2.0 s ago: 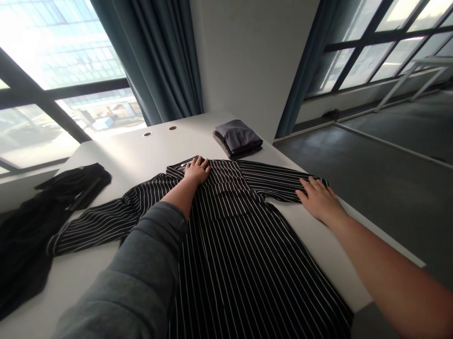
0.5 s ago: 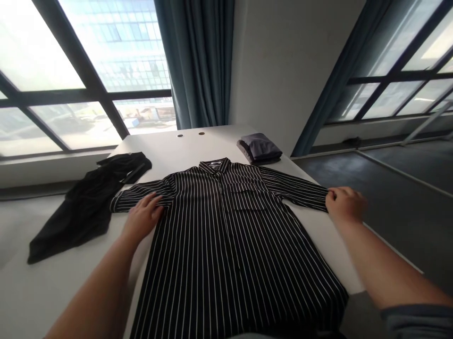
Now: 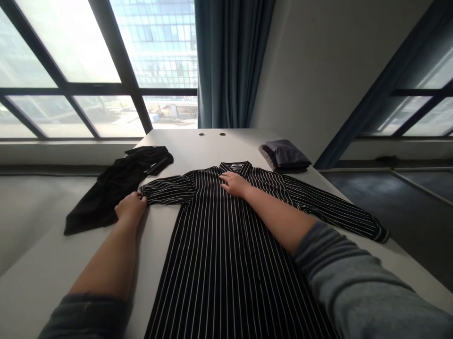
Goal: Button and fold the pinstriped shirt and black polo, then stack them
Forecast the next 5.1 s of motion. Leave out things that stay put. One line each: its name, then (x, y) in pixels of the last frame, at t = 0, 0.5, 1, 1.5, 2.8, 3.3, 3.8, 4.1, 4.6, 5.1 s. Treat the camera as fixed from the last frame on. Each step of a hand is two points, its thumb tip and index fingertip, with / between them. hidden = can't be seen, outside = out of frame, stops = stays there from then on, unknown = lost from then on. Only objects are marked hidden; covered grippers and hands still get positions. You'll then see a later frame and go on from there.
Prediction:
black pinstriped shirt: (234, 235) (225, 234) (226, 235) (226, 235) (234, 233) (231, 232) (238, 232) (244, 233) (253, 233) (256, 234)
left hand: (146, 196)/(139, 195) (149, 196)/(152, 188) (137, 194)/(133, 196) (140, 190)/(137, 187) (172, 198)/(174, 188) (172, 198)/(173, 188) (198, 183)/(195, 180) (248, 176)/(249, 169) (255, 173)/(253, 167) (261, 172)/(256, 166)
right hand: (221, 184)/(220, 176) (212, 173)/(216, 166) (213, 173)/(216, 166) (213, 173)/(216, 167) (254, 175)/(259, 169) (254, 174)/(260, 169) (283, 189)/(282, 183) (289, 192)/(289, 184) (291, 192)/(295, 184) (294, 191)/(296, 185)

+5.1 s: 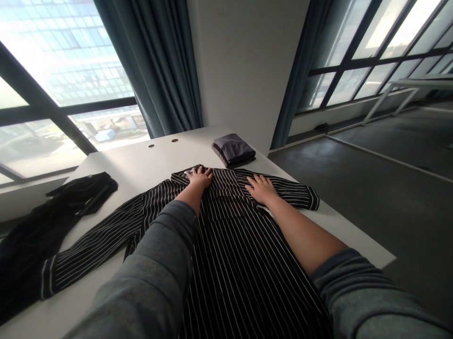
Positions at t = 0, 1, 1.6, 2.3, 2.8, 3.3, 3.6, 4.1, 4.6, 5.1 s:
black pinstriped shirt: (225, 237) (207, 242) (206, 241) (202, 255) (204, 258) (204, 257) (205, 253) (205, 249) (207, 241) (203, 254)
left hand: (214, 174)/(210, 168) (135, 221)/(135, 210) (78, 263)/(73, 250) outside/(153, 310) outside/(144, 315) (91, 329)/(95, 302) (43, 292)/(35, 293) (61, 281)/(46, 282) unknown
right hand: (246, 185)/(248, 177) (268, 187)/(267, 179) (283, 194)/(281, 186) (264, 265)/(256, 240) (267, 266)/(258, 243) (302, 216)/(303, 204) (301, 196)/(309, 197) (302, 192)/(304, 193) (308, 189)/(311, 183) (305, 193)/(303, 185)

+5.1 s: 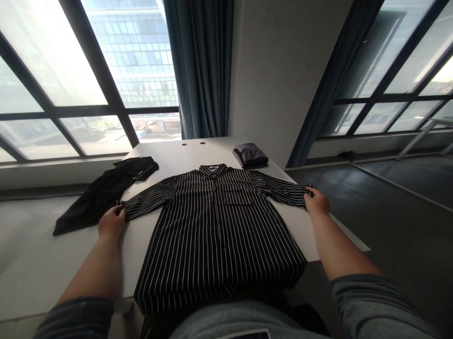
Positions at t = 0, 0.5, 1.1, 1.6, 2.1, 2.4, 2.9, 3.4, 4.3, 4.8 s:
right hand: (306, 194)/(306, 188) (284, 174)/(285, 163) (231, 195)/(226, 181) (219, 213)/(218, 201) (219, 217)/(214, 207) (220, 216)/(215, 207) (220, 215)/(216, 207) (221, 214)/(216, 206) (234, 196)/(236, 191) (234, 196)/(234, 194)

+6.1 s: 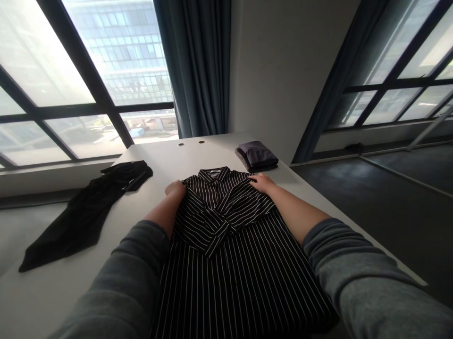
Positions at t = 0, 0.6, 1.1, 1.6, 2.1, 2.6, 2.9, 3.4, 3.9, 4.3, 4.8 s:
black pinstriped shirt: (225, 243) (213, 238) (212, 234) (217, 235) (215, 236) (215, 236) (216, 234) (208, 238) (207, 244) (208, 240) (209, 233)
left hand: (184, 185)/(180, 185) (163, 182)/(163, 183) (201, 174)/(204, 171) unknown
right hand: (251, 182)/(250, 177) (240, 178)/(238, 175) (224, 173)/(223, 170) (241, 172)/(241, 172) (245, 171)/(244, 172) (245, 171)/(245, 173) (243, 171)/(244, 171) (198, 173)/(198, 171) (189, 171)/(191, 172) (191, 167)/(193, 167) (226, 179)/(223, 173)

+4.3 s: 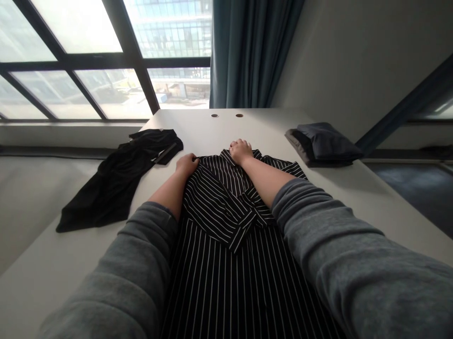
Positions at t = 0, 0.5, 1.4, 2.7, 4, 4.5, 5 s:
black pinstriped shirt: (239, 235) (241, 228) (239, 226) (239, 210) (248, 236) (253, 248) (253, 250)
left hand: (198, 159)/(197, 159) (219, 161)/(221, 158) (222, 164)/(219, 154) (216, 154)/(210, 147) (174, 308)/(186, 274) outside/(157, 332) outside
right hand: (231, 146)/(231, 146) (272, 169)/(268, 160) (270, 168)/(269, 157) (256, 158)/(256, 149) (346, 307)/(324, 269) outside outside

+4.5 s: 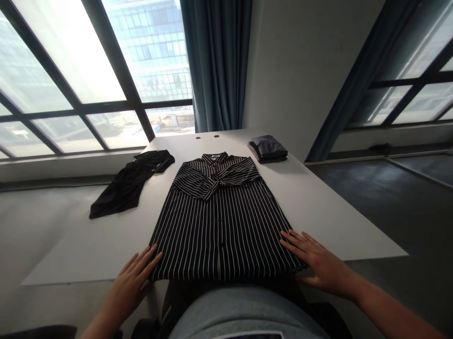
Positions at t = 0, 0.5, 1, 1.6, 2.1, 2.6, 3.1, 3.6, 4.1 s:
left hand: (150, 275)/(162, 254) (147, 280)/(150, 259) (142, 272)/(144, 274) (143, 271)/(142, 270) (143, 271)/(143, 269) (143, 272)/(143, 269) (142, 275)/(144, 270) (142, 279)/(143, 271) (139, 280)/(143, 271)
right hand: (297, 273)/(280, 242) (305, 262)/(289, 245) (302, 264)/(294, 246) (299, 262)/(294, 244) (298, 263)/(294, 244) (298, 263)/(293, 243) (298, 263)/(294, 244) (299, 265)/(294, 245) (302, 265)/(294, 246)

